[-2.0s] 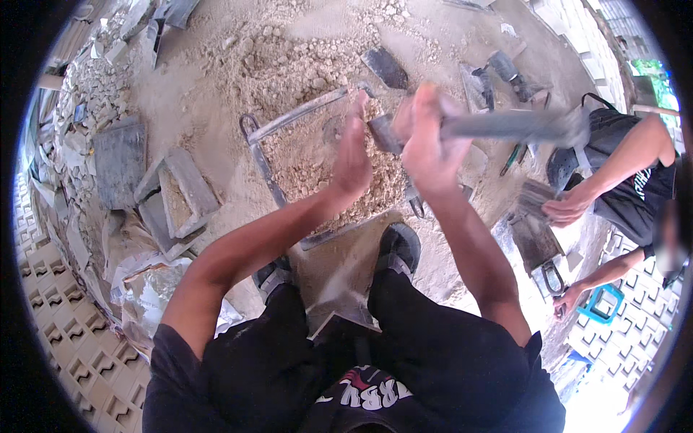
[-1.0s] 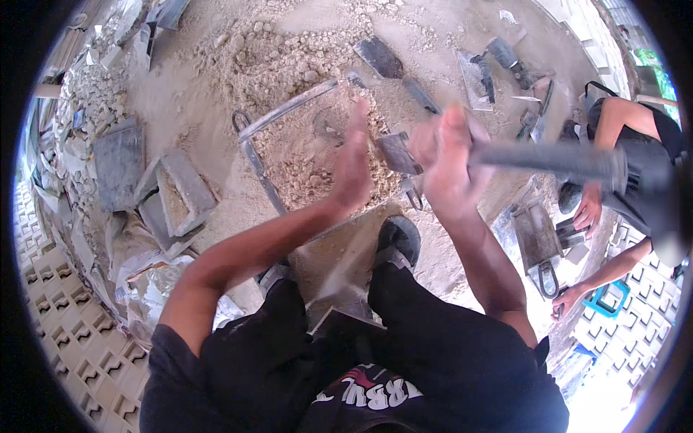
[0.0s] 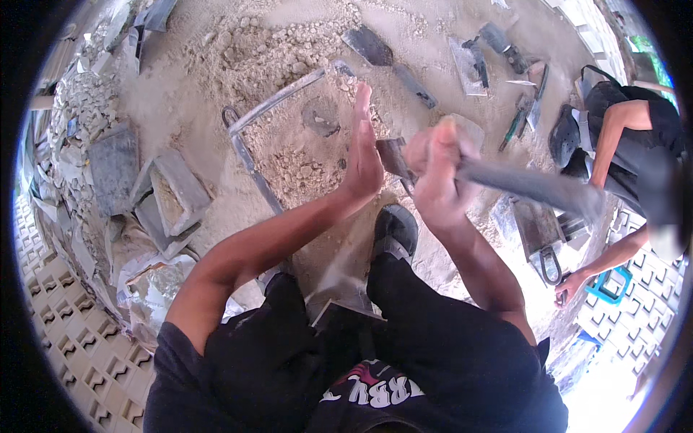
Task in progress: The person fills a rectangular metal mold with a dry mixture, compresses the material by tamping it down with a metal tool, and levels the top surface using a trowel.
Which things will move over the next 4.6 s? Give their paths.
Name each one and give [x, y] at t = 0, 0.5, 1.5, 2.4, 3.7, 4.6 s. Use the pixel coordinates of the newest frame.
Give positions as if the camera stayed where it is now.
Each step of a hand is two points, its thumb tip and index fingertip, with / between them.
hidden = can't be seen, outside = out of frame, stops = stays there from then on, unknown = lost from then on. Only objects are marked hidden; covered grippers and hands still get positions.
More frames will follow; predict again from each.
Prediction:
metal tamping tool with flat head: [463, 169] [495, 143] [499, 145] [489, 134] [405, 151] [370, 194]
left hand: [386, 129]/[374, 93] [396, 188]/[388, 134] [362, 95]/[365, 80] [334, 190]/[356, 172] [321, 153]/[339, 138] [280, 166]/[279, 141]
right hand: [446, 130]/[432, 165] [479, 113]/[460, 141] [501, 112]/[481, 146] [507, 79]/[477, 132] [386, 97]/[386, 126] [332, 157]/[331, 170]

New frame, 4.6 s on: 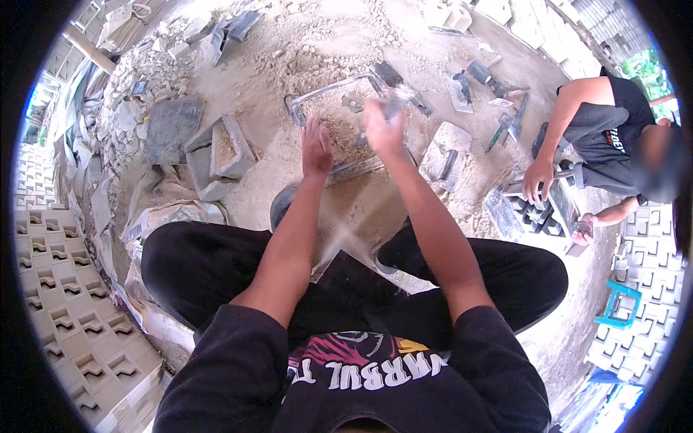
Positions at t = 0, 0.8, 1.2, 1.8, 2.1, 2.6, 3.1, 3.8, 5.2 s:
metal tamping tool with flat head: [382, 117] [348, 120] [342, 124] [480, 108] [472, 110] [464, 110] [460, 111] [430, 105] [350, 115]
left hand: [323, 128]/[323, 118] [310, 133]/[321, 125] [295, 136]/[312, 125] [393, 157]/[384, 129] [391, 144]/[393, 122] [359, 129]/[358, 110] [385, 147]/[394, 135] [359, 136]/[359, 116] [310, 139]/[320, 130]
right hand: [363, 91]/[361, 100] [333, 103]/[335, 120] [320, 112]/[320, 125] [489, 83]/[483, 103] [478, 82]/[475, 101] [466, 83]/[462, 99] [456, 84]/[453, 99] [420, 81]/[417, 99] [337, 103]/[336, 119]

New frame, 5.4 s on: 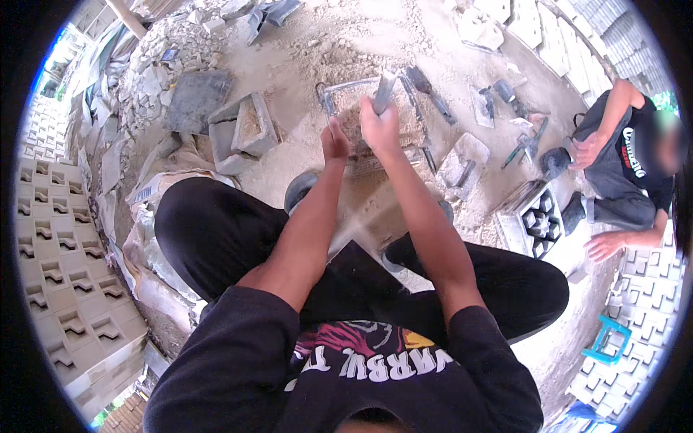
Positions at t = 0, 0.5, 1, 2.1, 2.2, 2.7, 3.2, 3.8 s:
metal tamping tool with flat head: [376, 111] [491, 122] [493, 129] [434, 115] [426, 110] [401, 114] [380, 118] [484, 133]
left hand: [331, 119]/[345, 116] [408, 146]/[400, 122] [420, 145]/[427, 129] [367, 125]/[371, 116] [374, 119]/[379, 112] [345, 113]/[359, 110] [324, 112]/[346, 109] [412, 131]/[403, 104]
right hand: [364, 103]/[362, 111] [498, 100]/[490, 109] [495, 108]/[482, 120] [425, 98]/[413, 113] [425, 92]/[415, 105] [394, 99]/[389, 113] [365, 112]/[365, 122] [491, 113]/[478, 123]

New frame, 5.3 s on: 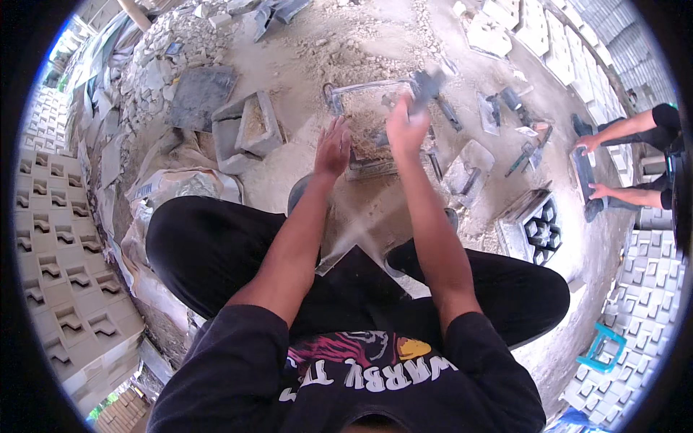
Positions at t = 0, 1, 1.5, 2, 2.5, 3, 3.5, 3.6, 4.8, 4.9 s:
metal tamping tool with flat head: [407, 113] [479, 138] [481, 136] [443, 115] [413, 131] [400, 129] [431, 114] [438, 112] [401, 105] [395, 106]
left hand: [345, 132]/[347, 120] [412, 137]/[404, 111] [412, 151]/[425, 135] [369, 169]/[381, 147] [353, 130]/[351, 118] [337, 128]/[346, 124] [342, 123]/[349, 123] [351, 121]/[351, 123] [337, 107]/[341, 103] [337, 107]/[342, 103]
right hand: [397, 95]/[390, 108] [480, 120]/[465, 129] [482, 119]/[467, 129] [448, 91]/[430, 111] [403, 113]/[394, 124] [384, 112]/[378, 131] [437, 100]/[420, 107] [444, 96]/[432, 102] [393, 89]/[391, 102] [386, 81]/[384, 100]

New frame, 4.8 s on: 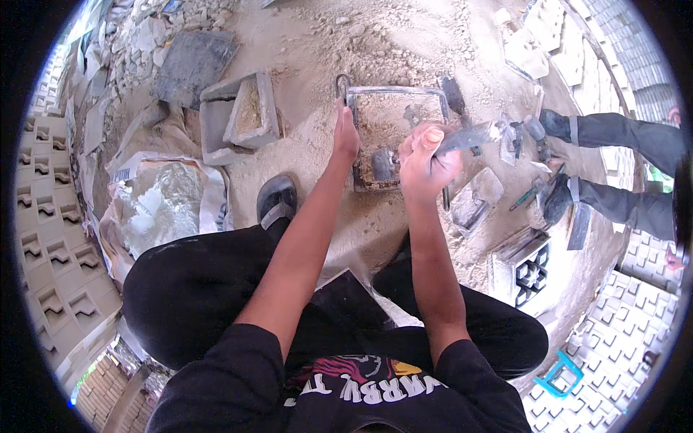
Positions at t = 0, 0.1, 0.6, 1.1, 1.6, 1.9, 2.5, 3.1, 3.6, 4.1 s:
metal tamping tool with flat head: [433, 149] [425, 148] [426, 140] [414, 151] [415, 140] [415, 129] [409, 108] [402, 79] [398, 76] [412, 123]
left hand: [345, 107]/[349, 99] [344, 107]/[350, 100] [340, 106]/[345, 101] [341, 110]/[348, 104] [340, 112]/[345, 109] [338, 114]/[342, 109] [339, 115]/[341, 113] [337, 118]/[345, 116] [339, 118]/[342, 111] [340, 114]/[343, 108]
right hand: [430, 130]/[420, 138] [423, 115]/[411, 133] [431, 105]/[424, 134] [402, 121]/[398, 150] [411, 111]/[403, 137] [408, 105]/[404, 133] [397, 82]/[392, 107] [394, 60]/[391, 83] [384, 53]/[387, 76] [394, 96]/[394, 119]

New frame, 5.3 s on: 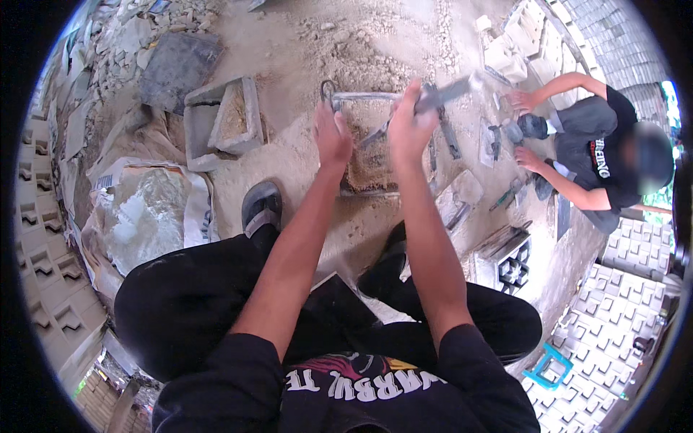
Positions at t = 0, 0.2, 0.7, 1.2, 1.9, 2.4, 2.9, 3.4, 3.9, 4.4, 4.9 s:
metal tamping tool with flat head: [414, 109] [416, 107] [436, 82] [465, 73] [438, 78] [429, 71] [400, 68] [384, 65] [397, 104] [391, 145] [398, 130]
left hand: [339, 114]/[330, 102] [363, 121]/[353, 99] [358, 119]/[353, 100] [341, 97]/[335, 89] [336, 94]/[334, 87] [332, 100]/[332, 92] [325, 101]/[335, 94] [323, 103]/[333, 94] [322, 124]/[334, 108] [312, 140]/[333, 128] [318, 122]/[330, 116]
right hand: [414, 85]/[402, 106] [417, 82]/[407, 104] [451, 50]/[437, 68] [487, 44]/[467, 61] [444, 50]/[433, 74] [428, 41]/[417, 68] [392, 42]/[385, 65] [371, 49]/[375, 73] [374, 97]/[389, 114] [363, 143]/[366, 155] [383, 101]/[378, 133]

